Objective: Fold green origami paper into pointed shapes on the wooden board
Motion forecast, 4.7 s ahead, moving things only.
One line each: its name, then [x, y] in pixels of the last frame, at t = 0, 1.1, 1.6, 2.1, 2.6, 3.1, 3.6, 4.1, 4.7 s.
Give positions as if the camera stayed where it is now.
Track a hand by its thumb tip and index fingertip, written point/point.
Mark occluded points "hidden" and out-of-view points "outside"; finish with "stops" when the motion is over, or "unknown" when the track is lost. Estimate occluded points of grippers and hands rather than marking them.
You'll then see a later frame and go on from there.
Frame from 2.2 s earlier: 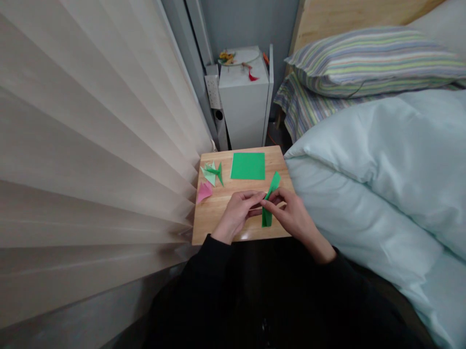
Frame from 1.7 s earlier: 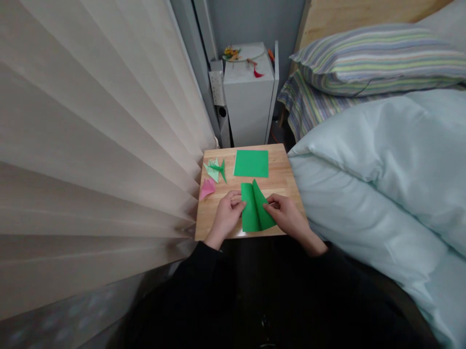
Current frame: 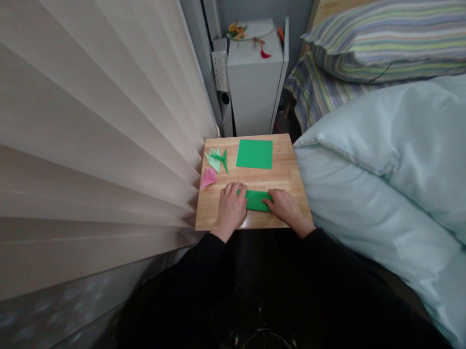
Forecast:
folded green origami paper: [256, 201] [254, 203] [257, 205] [260, 210] [258, 211] [253, 210] [256, 213] [257, 209] [259, 210]
left hand: [248, 200]/[250, 193] [255, 209]/[251, 195] [260, 215]/[260, 196] [261, 224]/[264, 201] unknown
right hand: [264, 200]/[268, 200] [263, 206]/[265, 208] [265, 203]/[267, 204] [265, 200]/[268, 201] [261, 201]/[265, 197] [261, 203]/[262, 202] [256, 194]/[260, 194] stops

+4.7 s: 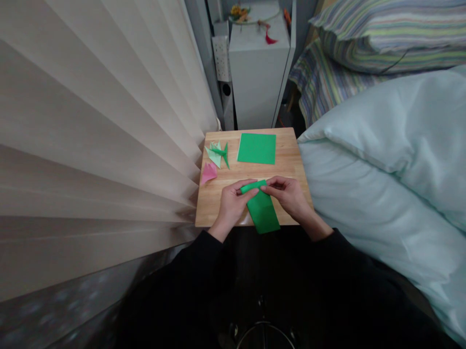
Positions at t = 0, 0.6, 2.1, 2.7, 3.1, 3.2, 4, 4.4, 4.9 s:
left hand: [259, 190]/[257, 182] [259, 190]/[257, 182] [257, 194]/[261, 189] [257, 193]/[260, 190] [262, 198]/[262, 197] [264, 201]/[265, 198] [261, 188]/[259, 179] stops
right hand: [260, 188]/[263, 188] [260, 188]/[264, 189] [269, 192]/[266, 190] [270, 191]/[267, 190] [270, 188]/[271, 177] [268, 190]/[270, 178] [262, 184]/[264, 182] stops

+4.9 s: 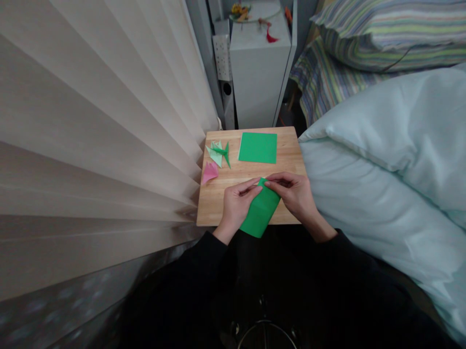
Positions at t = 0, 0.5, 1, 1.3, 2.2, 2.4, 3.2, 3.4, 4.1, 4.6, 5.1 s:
folded green origami paper: [261, 208] [264, 209] [254, 203] [260, 197] stops
left hand: [263, 187]/[261, 178] [263, 195]/[260, 182] [248, 194]/[248, 191] [247, 198]/[252, 192] [252, 203]/[255, 185] [252, 203]/[255, 185] [249, 203]/[251, 184] [250, 204]/[251, 183] [249, 205]/[250, 182] [249, 205]/[250, 182] [253, 201]/[254, 184]
right hand: [264, 184]/[266, 182] [264, 185]/[264, 185] [261, 205]/[253, 198] [268, 200]/[259, 193] [264, 203]/[260, 184] [263, 203]/[260, 185] [258, 202]/[258, 184] stops

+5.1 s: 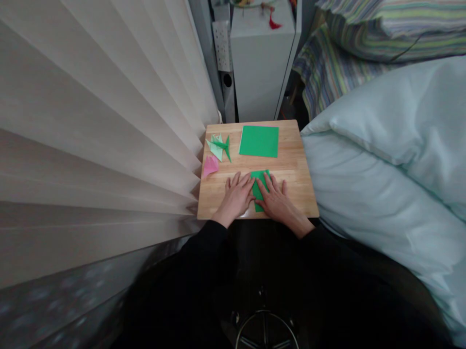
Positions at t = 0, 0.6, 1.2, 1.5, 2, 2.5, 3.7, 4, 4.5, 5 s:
folded green origami paper: [262, 191] [262, 191] [262, 191] [263, 191] [261, 194] [261, 194] [260, 195] [257, 200] stops
left hand: [253, 195]/[255, 179] [254, 196]/[257, 181] [253, 195]/[257, 181] [252, 195]/[257, 183] [250, 196]/[256, 184] [251, 196]/[256, 182] [250, 192]/[253, 184] [241, 189]/[241, 191] stops
right hand: [257, 199]/[257, 180] [257, 199]/[258, 181] [257, 200]/[256, 182] [259, 199]/[256, 181] [261, 196]/[264, 177] [261, 197]/[262, 178] [261, 196]/[262, 179] [259, 201]/[255, 184] [256, 203]/[247, 190] [256, 204]/[245, 190]

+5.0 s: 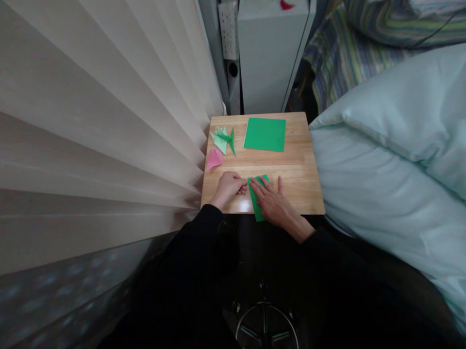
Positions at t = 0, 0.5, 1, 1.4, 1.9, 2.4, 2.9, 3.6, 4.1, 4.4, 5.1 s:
folded green origami paper: [261, 198] [261, 198] [262, 196] [268, 189] [264, 183] stops
left hand: [244, 184]/[245, 185] [244, 183]/[244, 185] [246, 183]/[247, 184] [257, 189]/[262, 186] [257, 187]/[261, 179] [258, 191]/[261, 176] [252, 195]/[260, 174] [252, 200]/[255, 169] stops
right hand: [260, 199]/[249, 184] [260, 200]/[247, 185] [261, 199]/[248, 183] [265, 189]/[258, 173] [267, 193]/[263, 173] [270, 194]/[263, 172] [263, 194]/[259, 173] [262, 196]/[256, 175] stops

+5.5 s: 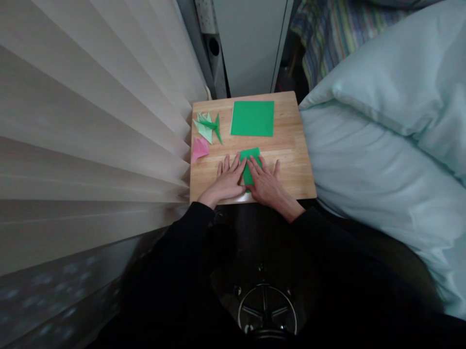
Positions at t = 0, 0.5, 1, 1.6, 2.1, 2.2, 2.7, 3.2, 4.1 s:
right hand: [249, 183]/[246, 162] [261, 173]/[260, 159] [263, 179]/[267, 176] [255, 177]/[254, 159] [252, 176]/[253, 159] [252, 176]/[252, 159] [249, 174]/[251, 157] [252, 171]/[252, 154] [253, 185]/[254, 167]

